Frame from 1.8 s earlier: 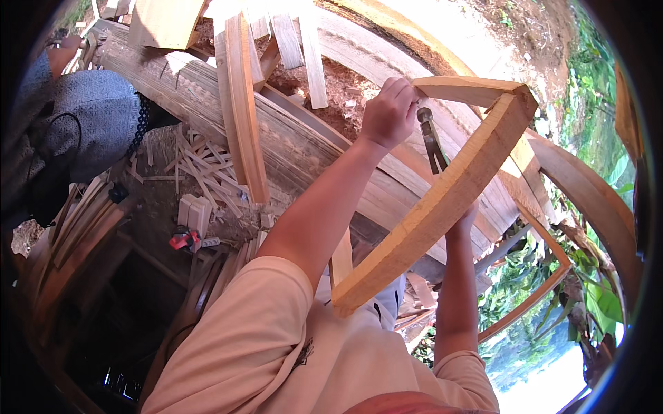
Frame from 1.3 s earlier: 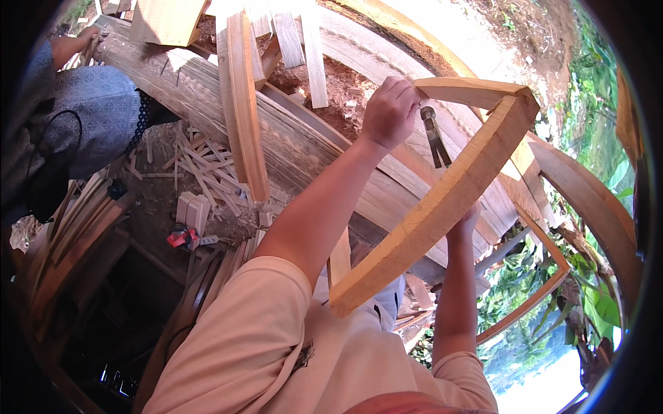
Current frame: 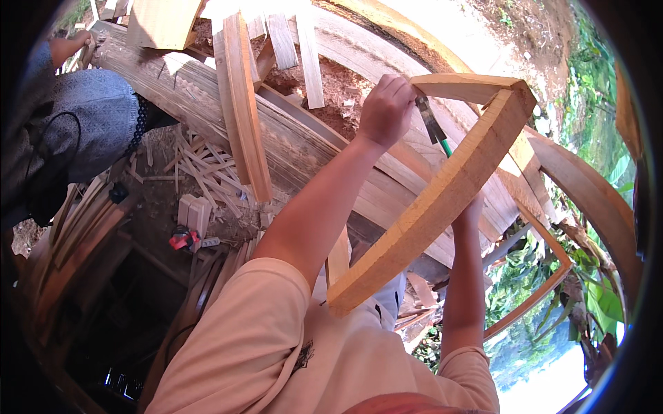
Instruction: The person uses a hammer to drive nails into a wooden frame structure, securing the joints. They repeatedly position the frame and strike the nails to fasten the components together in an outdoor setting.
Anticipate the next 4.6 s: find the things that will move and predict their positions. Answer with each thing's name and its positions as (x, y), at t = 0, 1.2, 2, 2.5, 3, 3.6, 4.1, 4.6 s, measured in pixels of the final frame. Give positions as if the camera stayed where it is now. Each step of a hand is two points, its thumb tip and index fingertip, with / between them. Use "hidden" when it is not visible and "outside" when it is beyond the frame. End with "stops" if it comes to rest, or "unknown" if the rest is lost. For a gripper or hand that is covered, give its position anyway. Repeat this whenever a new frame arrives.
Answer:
claw hammer with green and black handle: (444, 145) (445, 152) (480, 293) (525, 299) (533, 285) (534, 286) (531, 296) (572, 280)
slatted wooden frame structure: (440, 193) (441, 195) (442, 196) (460, 221) (452, 230) (456, 241) (459, 244) (457, 259)
left hand: (412, 101)/(411, 98) (413, 98)/(410, 96) (393, 96)/(389, 84) (350, 115)/(358, 110) (389, 176)/(363, 177) (400, 239)/(371, 218) (367, 215)/(348, 198) (306, 263)/(296, 248)
right hand: (454, 182)/(455, 175) (456, 178)/(459, 172) (451, 322)/(456, 322) (497, 306)/(491, 313) (509, 284)/(506, 294) (508, 289)/(507, 291) (504, 302)/(503, 298) (540, 292)/(540, 291)

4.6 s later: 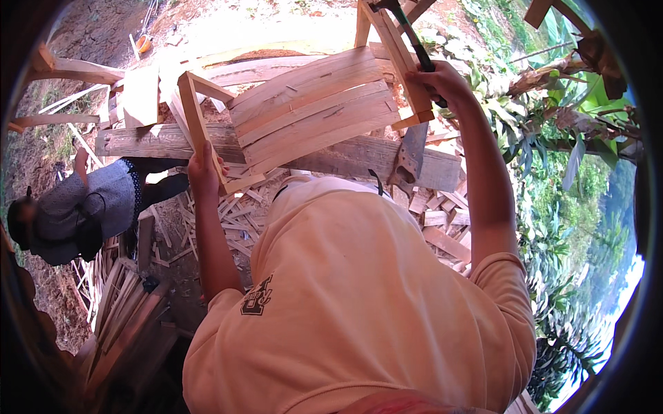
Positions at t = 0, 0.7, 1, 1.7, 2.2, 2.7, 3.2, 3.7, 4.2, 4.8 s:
claw hammer with green and black handle: (414, 41) (371, 16) (388, 30) (367, 17) outside (425, 39) (390, 261) (322, 183) (333, 187) (329, 189)
slatted wooden frame structure: (313, 112) (310, 120) (314, 126) (318, 122) (336, 103) (336, 110) (336, 110) (342, 116) (346, 115) (338, 113)
left hand: (208, 142)/(214, 152) (268, 181)/(277, 182) (284, 193)/(290, 192) (313, 216)/(322, 200) (376, 192)/(382, 178) (348, 215)/(346, 205) (259, 172)/(258, 168) (331, 181)/(315, 152) (333, 169)/(317, 140) (324, 171)/(307, 147)
right hand: (407, 75)/(416, 78) (389, 37)/(395, 35) (396, 61)/(404, 49) (384, 42)/(391, 39) (382, 17)/(390, 13) (428, 71)/(437, 68) (377, 268)/(372, 274) (314, 212)/(316, 213) (321, 207)/(324, 208) (318, 208)/(319, 209)

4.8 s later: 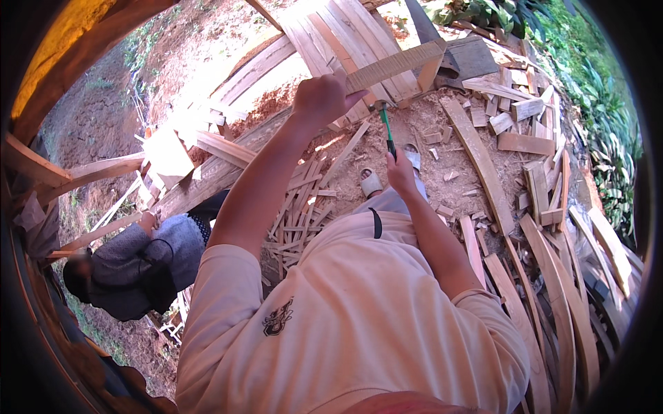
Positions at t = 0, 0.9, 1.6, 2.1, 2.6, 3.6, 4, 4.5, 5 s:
claw hammer with green and black handle: (387, 129) (391, 121) (373, 127) (374, 120) (368, 125) (365, 131) (384, 143) (371, 158) (367, 155)
right hand: (388, 154)/(390, 156) (394, 146)/(397, 149) (383, 153)/(387, 157) (381, 151)/(384, 154) (378, 152)/(384, 155) (376, 156)/(382, 158) (392, 164)/(398, 168) (376, 174)/(381, 180) (368, 166)/(371, 176)

